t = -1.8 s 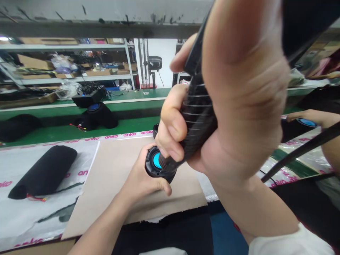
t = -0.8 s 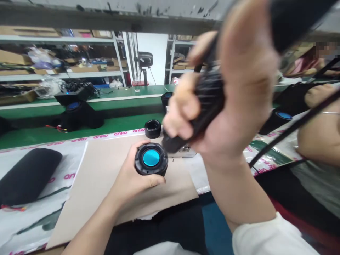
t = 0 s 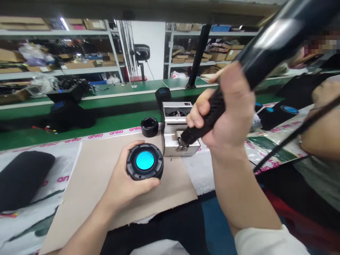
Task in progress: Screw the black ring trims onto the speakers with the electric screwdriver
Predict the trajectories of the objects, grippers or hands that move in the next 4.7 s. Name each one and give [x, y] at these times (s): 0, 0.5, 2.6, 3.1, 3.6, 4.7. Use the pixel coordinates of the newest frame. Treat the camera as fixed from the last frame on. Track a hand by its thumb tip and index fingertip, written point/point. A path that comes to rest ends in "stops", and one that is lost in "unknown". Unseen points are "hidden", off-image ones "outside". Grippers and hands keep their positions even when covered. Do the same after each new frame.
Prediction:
black electric screwdriver: [244, 74] hidden hidden hidden [180, 70] [139, 150]
black cylindrical speaker: [145, 163] [153, 162] [128, 114] stops
black cylindrical speaker: [69, 115] [69, 115] [69, 115] [58, 112] [94, 157] [101, 172]
left hand: [159, 175]/[142, 144] [164, 179]/[146, 151] [97, 98]/[87, 93] [58, 105]/[43, 105] [105, 169]/[80, 131] [109, 189]/[86, 157]

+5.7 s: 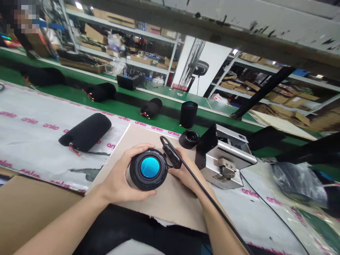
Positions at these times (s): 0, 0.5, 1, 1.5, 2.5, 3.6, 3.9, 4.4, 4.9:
black electric screwdriver: [172, 155] [173, 155] [172, 156] [189, 169] [207, 158] [191, 155] [188, 155] [186, 157] [185, 157]
black cylindrical speaker: [148, 169] [146, 163] [149, 175] [161, 170] [160, 172] [163, 168] [163, 167] stops
black ring trim: hidden hidden hidden hidden [174, 159] [165, 167] [165, 165] [166, 166] [164, 163]
left hand: [154, 190]/[149, 148] [143, 185]/[140, 138] [151, 200]/[151, 151] [172, 191]/[160, 148] [173, 196]/[167, 149] [170, 197]/[165, 143] [170, 196]/[166, 144] [171, 194]/[168, 145] [170, 190]/[164, 144]
right hand: [170, 168]/[172, 150] [170, 167]/[174, 149] [173, 167]/[173, 151] [171, 183]/[179, 150] [178, 180]/[185, 139] unknown

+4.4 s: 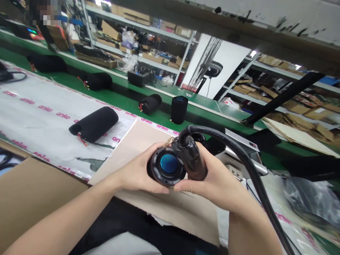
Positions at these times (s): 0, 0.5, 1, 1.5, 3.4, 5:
black electric screwdriver: [191, 158] [189, 158] [221, 167] outside hidden hidden
black cylindrical speaker: [166, 166] [165, 164] [165, 166] [198, 178] [207, 181] [203, 179]
black ring trim: [168, 165] [167, 162] [166, 164] [199, 176] [208, 179] [203, 178]
left hand: [171, 194]/[173, 144] [171, 189]/[169, 143] [177, 184]/[169, 144] [205, 191]/[200, 157] [217, 202]/[213, 162] [214, 198]/[209, 167]
right hand: [172, 186]/[173, 142] [167, 182]/[173, 145] [195, 173]/[199, 148] outside unknown

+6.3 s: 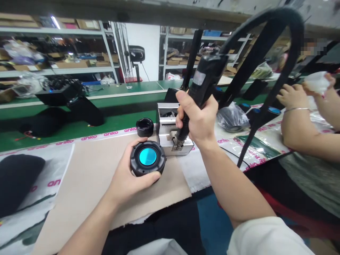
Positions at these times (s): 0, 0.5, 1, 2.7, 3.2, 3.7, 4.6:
black electric screwdriver: [199, 92] [230, 78] hidden hidden hidden [201, 60] [142, 123]
black cylindrical speaker: [148, 159] [150, 158] [155, 159] [112, 110] [124, 112] stops
black cylindrical speaker: [88, 111] [88, 111] [88, 111] [88, 111] [92, 115] [96, 119] [106, 156]
left hand: [161, 170]/[147, 139] [162, 171]/[146, 139] [164, 171]/[150, 143] [114, 104]/[108, 102] unknown
right hand: [178, 89]/[187, 103] [210, 42]/[201, 75] unknown

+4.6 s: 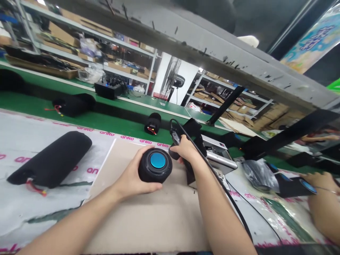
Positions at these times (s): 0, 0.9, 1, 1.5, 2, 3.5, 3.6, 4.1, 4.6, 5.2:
black electric screwdriver: [177, 144] [180, 153] [193, 154] [191, 165] [190, 167] [190, 172] [191, 173] [317, 184] [288, 162] [294, 158]
black cylindrical speaker: [155, 167] [162, 180] [164, 180] [167, 182] [165, 181] [167, 189] [167, 190] [165, 189] [181, 192] [202, 196]
black ring trim: hidden [167, 170] [167, 171] [168, 173] [168, 174] [168, 183] [168, 183] [163, 182] [180, 185] [202, 190]
left hand: [163, 185]/[154, 147] [156, 196]/[166, 157] [156, 197]/[166, 158] [158, 212]/[166, 155] [162, 206]/[166, 158] [180, 221]/[165, 159] [179, 216]/[166, 160] [172, 195]/[164, 162] unknown
right hand: [171, 145]/[176, 143] [174, 189]/[172, 153] [178, 188]/[177, 151] [173, 193]/[175, 154] [173, 194]/[174, 158] [176, 200]/[174, 167] [175, 200]/[174, 166] outside/[306, 163] [286, 154]/[261, 156] [292, 148]/[263, 152]

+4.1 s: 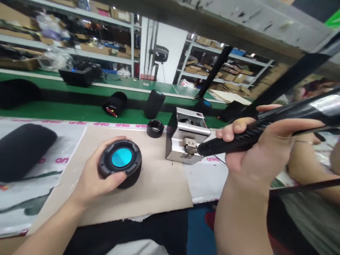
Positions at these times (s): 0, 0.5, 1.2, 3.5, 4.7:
black electric screwdriver: [260, 129] [241, 114] [246, 107] [252, 97] hidden
black cylindrical speaker: [121, 164] [139, 164] [161, 165] stops
black ring trim: [121, 158] [138, 158] [162, 159] [161, 164] [162, 161]
right hand: [298, 100]/[257, 110] [236, 104]/[220, 115] [239, 94]/[221, 109] unknown

